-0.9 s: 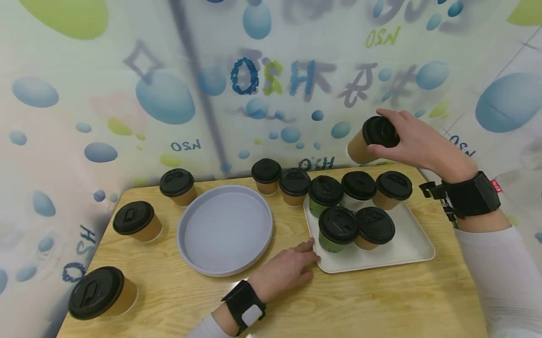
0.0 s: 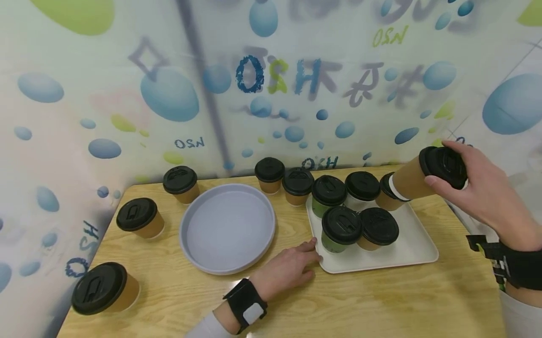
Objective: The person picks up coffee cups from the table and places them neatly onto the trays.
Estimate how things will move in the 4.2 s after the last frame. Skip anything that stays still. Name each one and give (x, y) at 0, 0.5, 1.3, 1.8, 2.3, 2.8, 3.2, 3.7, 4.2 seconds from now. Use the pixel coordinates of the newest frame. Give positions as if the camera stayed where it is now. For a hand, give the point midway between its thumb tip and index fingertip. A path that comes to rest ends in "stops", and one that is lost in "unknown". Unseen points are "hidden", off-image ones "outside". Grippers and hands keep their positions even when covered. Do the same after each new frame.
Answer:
brown coffee cup with black lid: (428, 174) (446, 203) (418, 223) (417, 223) (427, 216) stops
white rectangular tray: (372, 233) (372, 233) (372, 233) (372, 233) (379, 230) (386, 227) stops
left hand: (313, 267) (312, 267) (313, 267) (312, 269) (322, 270) (327, 265) (300, 230) (299, 185) (305, 181)
right hand: (431, 159) (447, 190) (411, 214) (417, 211) (437, 198) (427, 196) (398, 199) (380, 195) (378, 195)

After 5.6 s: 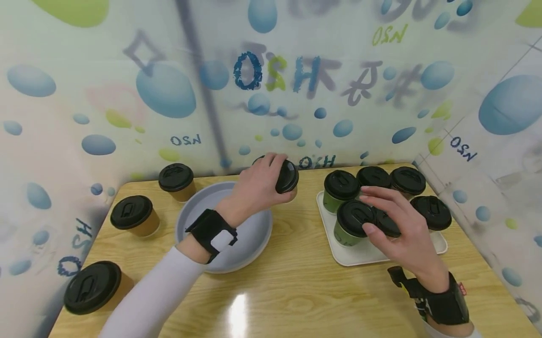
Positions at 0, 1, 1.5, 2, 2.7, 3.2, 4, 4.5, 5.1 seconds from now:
brown coffee cup with black lid: (284, 180) (246, 192) (243, 191) (246, 190) (248, 191) (225, 186) stops
left hand: (287, 173) (249, 186) (246, 186) (249, 186) (239, 187) (232, 189) (226, 212) (246, 258) (250, 259)
right hand: (359, 213) (281, 230) (274, 221) (273, 218) (265, 217) (266, 207) (265, 210) (267, 203) (270, 168)

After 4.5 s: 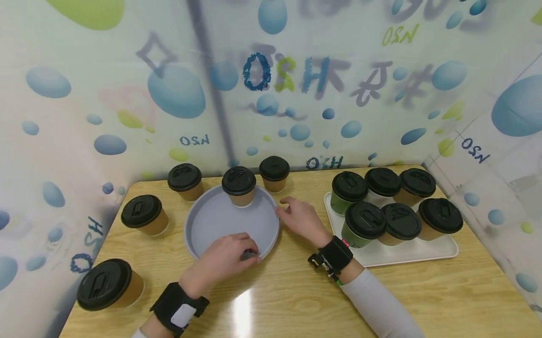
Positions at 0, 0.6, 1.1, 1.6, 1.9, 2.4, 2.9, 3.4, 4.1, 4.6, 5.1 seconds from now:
brown coffee cup with black lid: (274, 174) (274, 174) (273, 173) (274, 172) (276, 173) (264, 194) (260, 200) (259, 199) (251, 190) stops
left hand: (254, 258) (258, 259) (260, 256) (261, 257) (261, 256) (262, 254) (262, 253) (264, 249) (269, 241) (269, 237) (262, 230)
right hand: (274, 204) (278, 169) (270, 165) (272, 164) (273, 166) (260, 190) (255, 195) (263, 195) (275, 208) (275, 216) (274, 212)

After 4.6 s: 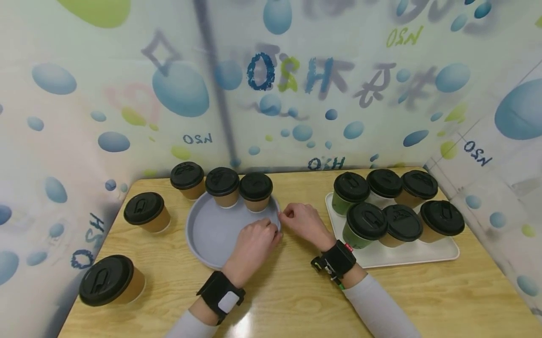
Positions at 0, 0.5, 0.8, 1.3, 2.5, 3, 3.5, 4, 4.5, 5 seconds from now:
brown coffee cup with black lid: (113, 280) (113, 280) (113, 280) (113, 280) (120, 277) (124, 272) (161, 242) (241, 221) (267, 219) (269, 215)
left hand: (270, 237) (264, 230) (240, 219) (174, 217) (130, 262) (127, 263) (161, 232) (234, 217) (262, 219) (266, 218)

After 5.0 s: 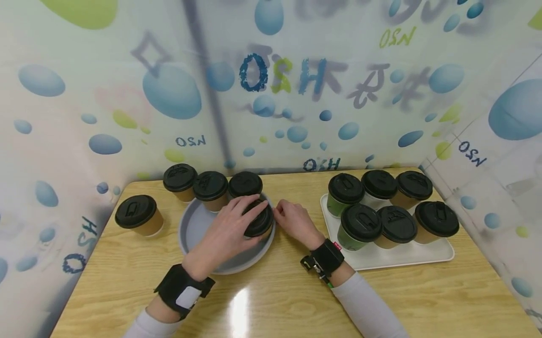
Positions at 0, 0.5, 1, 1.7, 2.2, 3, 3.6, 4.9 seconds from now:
brown coffee cup with black lid: (257, 220) (258, 217) (251, 194) stops
left hand: (260, 220) (260, 224) (235, 227) (236, 258) (245, 263) (260, 249) (263, 244) (128, 203)
right hand: (271, 212) (271, 213) (270, 212) (269, 206) (272, 206) (276, 224) (273, 227) (273, 221)

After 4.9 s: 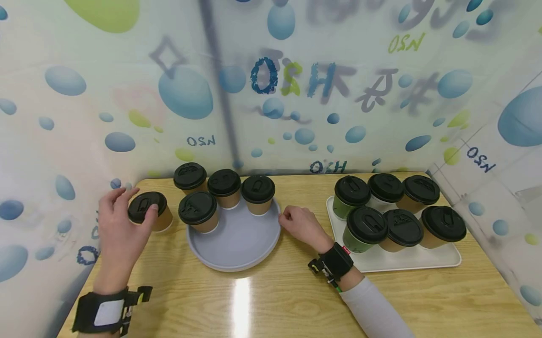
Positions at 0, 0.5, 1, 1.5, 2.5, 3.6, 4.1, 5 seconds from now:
brown coffee cup with black lid: (151, 211) (152, 211) (153, 211) (153, 211) (136, 185) (256, 224) (259, 225) (263, 224)
left hand: (141, 199) (141, 199) (145, 201) (144, 204) (136, 181) (253, 220) (256, 222) (241, 229)

